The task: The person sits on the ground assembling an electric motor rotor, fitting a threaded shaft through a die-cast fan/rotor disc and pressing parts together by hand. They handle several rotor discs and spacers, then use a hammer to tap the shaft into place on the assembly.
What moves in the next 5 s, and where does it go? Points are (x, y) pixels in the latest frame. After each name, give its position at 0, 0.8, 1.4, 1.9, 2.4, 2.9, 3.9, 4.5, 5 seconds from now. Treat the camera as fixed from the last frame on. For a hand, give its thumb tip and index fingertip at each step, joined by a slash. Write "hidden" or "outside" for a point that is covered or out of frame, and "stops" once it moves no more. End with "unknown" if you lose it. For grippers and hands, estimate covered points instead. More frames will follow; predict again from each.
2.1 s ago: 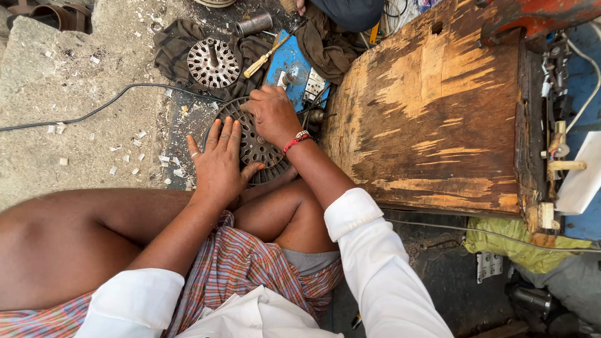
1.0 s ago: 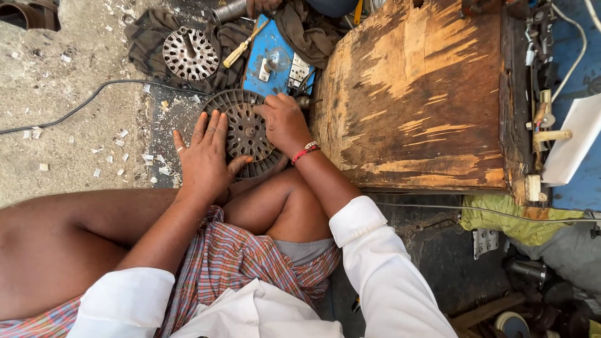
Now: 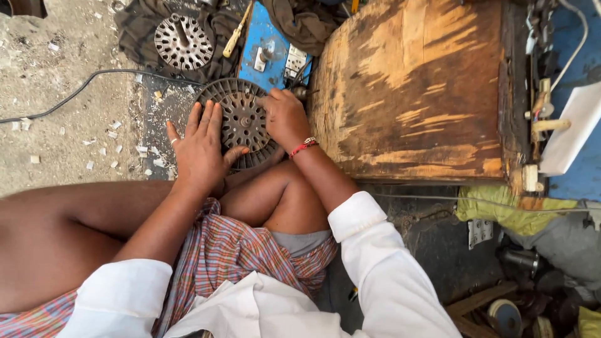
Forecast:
large slotted metal rotor disc with shaft: (242, 122) (243, 118) (242, 123) (247, 122) (247, 122) (248, 119) (246, 119) (240, 133) (236, 138)
left hand: (247, 148)/(215, 103) (246, 148)/(213, 102) (246, 155)/(217, 104) (245, 152)/(219, 102) (238, 150)/(221, 100) (241, 150)/(220, 99) (233, 152)/(217, 102) (200, 169)/(178, 129) (238, 158)/(223, 134)
right hand: (270, 112)/(259, 108) (272, 131)/(261, 129) (262, 132)/(253, 129) (257, 143)/(248, 141) (249, 148)/(239, 146) (261, 147)/(249, 145) (255, 148)/(248, 143) (302, 132)/(303, 122) (309, 139)/(310, 130)

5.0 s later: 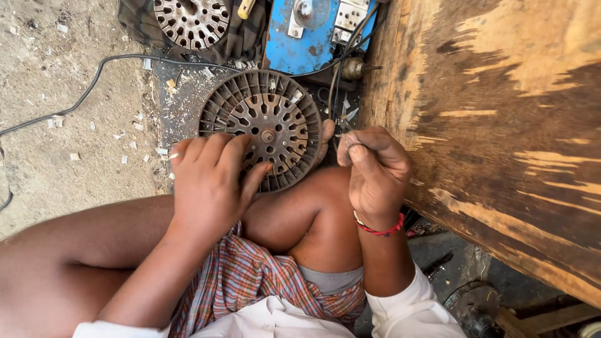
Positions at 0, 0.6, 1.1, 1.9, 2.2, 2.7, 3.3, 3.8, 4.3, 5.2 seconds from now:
large slotted metal rotor disc with shaft: (267, 134) (225, 119) (215, 198) (190, 182) (203, 179) (206, 178) (143, 186) (135, 176) (148, 170) (88, 151)
small piece of sandpaper: (351, 141) (352, 111) (321, 122) (282, 136) (274, 169) stops
left hand: (264, 168)/(246, 138) (221, 124)/(208, 130) (184, 214)/(210, 201) (169, 201)/(196, 175) (180, 197)/(207, 171) (181, 190)/(211, 169) (10, 219)/(120, 151) (20, 197)/(101, 142) (41, 190)/(125, 138) outside/(33, 131)
right hand: (356, 148)/(357, 138) (348, 111)/(347, 99) (316, 104)/(312, 96) (293, 110)/(291, 101) (288, 158)/(277, 129) (203, 255)/(197, 234) (260, 137)/(247, 111) outside outside unknown

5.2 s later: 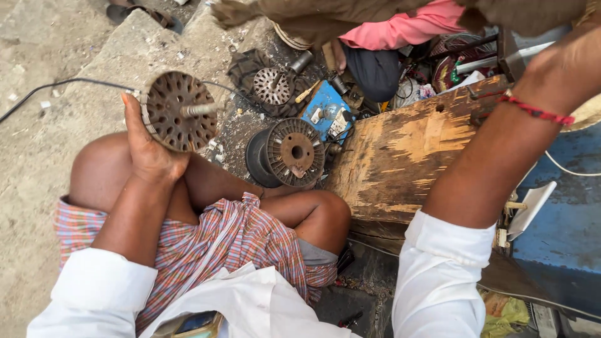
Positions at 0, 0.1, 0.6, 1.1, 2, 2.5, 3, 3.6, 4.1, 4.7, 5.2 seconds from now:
large slotted metal rotor disc with shaft: (179, 111) (170, 106) (147, 98) (141, 98) (122, 98) (122, 101) (122, 110) (125, 122) (122, 127) (133, 125) (149, 119)
brown cloth: (366, 15) (331, 21) (257, 122) (223, 154) hidden hidden (361, 83) (368, 95) (359, 99) stops
left hand: (122, 98)/(178, 81) (108, 97)/(165, 75) (78, 96)/(130, 64) (69, 103)/(123, 67) (63, 98)/(120, 75) (69, 105)/(128, 88) (61, 114)/(123, 100) (67, 124)/(127, 112) (69, 124)/(130, 114) (71, 125)/(134, 109) (74, 109)/(140, 90)
right hand: outside (531, 2)/(546, 0) (299, 122)/(309, 105) (258, 163)/(258, 152) unknown

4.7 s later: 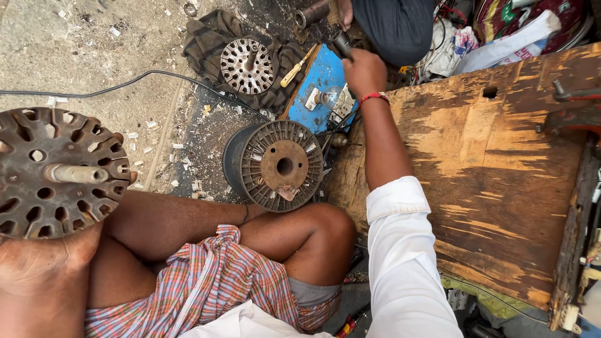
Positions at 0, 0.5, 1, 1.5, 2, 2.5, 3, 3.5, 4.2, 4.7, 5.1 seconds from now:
large slotted metal rotor disc with shaft: (49, 173) (66, 165) (72, 161) (74, 162) (78, 162) (85, 161) (94, 161) (120, 126) (136, 77) (131, 83) (140, 90)
small slotted metal rotor disc with shaft: (247, 66) (248, 66) (214, 103) (207, 126) (221, 121) stops
dark checked rag: (214, 49) (214, 49) (214, 49) (214, 49) (214, 49) (225, 54) (225, 50) (254, 54) (162, 100) (197, 89) (201, 87)
left hand: outside/(47, 147) outside/(41, 127) outside/(41, 124) outside/(47, 119) outside/(55, 118) outside/(65, 119) outside/(78, 120) (16, 124)/(108, 80) (48, 63)/(123, 39) (54, 67)/(132, 47) (57, 72)/(129, 48)
right hand: (340, 61)/(343, 53) (252, 57)/(257, 47) (230, 104)/(225, 95) (236, 133)/(220, 124) (239, 117)/(233, 119) (233, 87)/(237, 83) (240, 72)/(241, 65) outside (162, 114)/(166, 98) (162, 101)/(170, 93) (172, 72)/(168, 42)

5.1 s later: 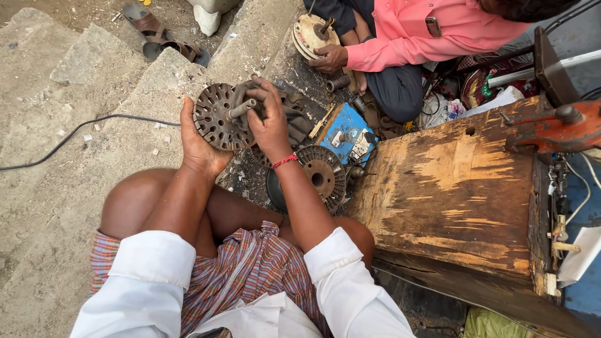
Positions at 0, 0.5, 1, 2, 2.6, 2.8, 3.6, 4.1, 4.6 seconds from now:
large slotted metal rotor disc with shaft: (225, 116) (221, 116) (228, 117) (247, 131) (238, 128) (243, 131) (249, 135) (242, 134) (244, 132)
dark checked rag: (277, 108) (270, 112) (277, 113) (260, 104) (269, 112) (272, 110) (269, 113) (274, 108) (269, 112)
left hand: (183, 99)/(224, 91) (181, 101)/(216, 94) (190, 100)/(228, 95) (224, 106)/(249, 112) (215, 104)/(244, 114) (220, 103)/(247, 113) (229, 107)/(252, 116) (233, 106)/(250, 114) (237, 109)/(249, 111)
right hand: (246, 108)/(248, 89) (232, 141)/(233, 132) (243, 133)/(248, 128) (254, 123)/(254, 119) (236, 142)/(237, 139) (245, 152)/(247, 152) (270, 107)/(270, 103) (247, 144)/(250, 122) (264, 148)/(268, 133)

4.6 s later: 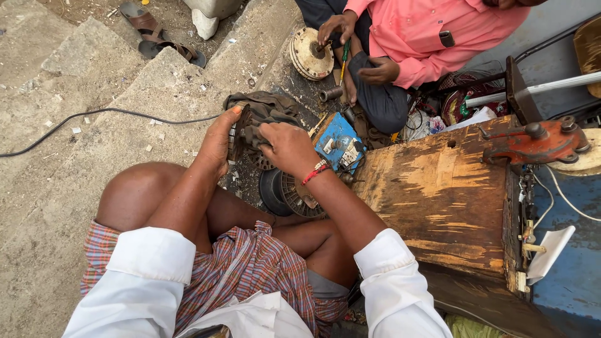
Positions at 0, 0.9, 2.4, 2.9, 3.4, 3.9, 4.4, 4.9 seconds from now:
large slotted metal rotor disc with shaft: (240, 133) (236, 132) (240, 132) (228, 117) (229, 122) (228, 120) (222, 124) (225, 126)
left hand: (235, 111)/(246, 113) (227, 110)/(240, 114) (238, 118)/(244, 106) (208, 99)/(233, 98) (198, 99)/(227, 101) (197, 102)/(229, 101) (194, 103)/(225, 103) (197, 104)/(226, 105)
right hand: (260, 149)/(264, 135) (242, 140)/(248, 135) (244, 125)/(244, 130) (259, 128)/(246, 130) (248, 119)/(256, 117) (254, 124)/(258, 120) (233, 142)/(234, 134) (250, 122)/(251, 121)

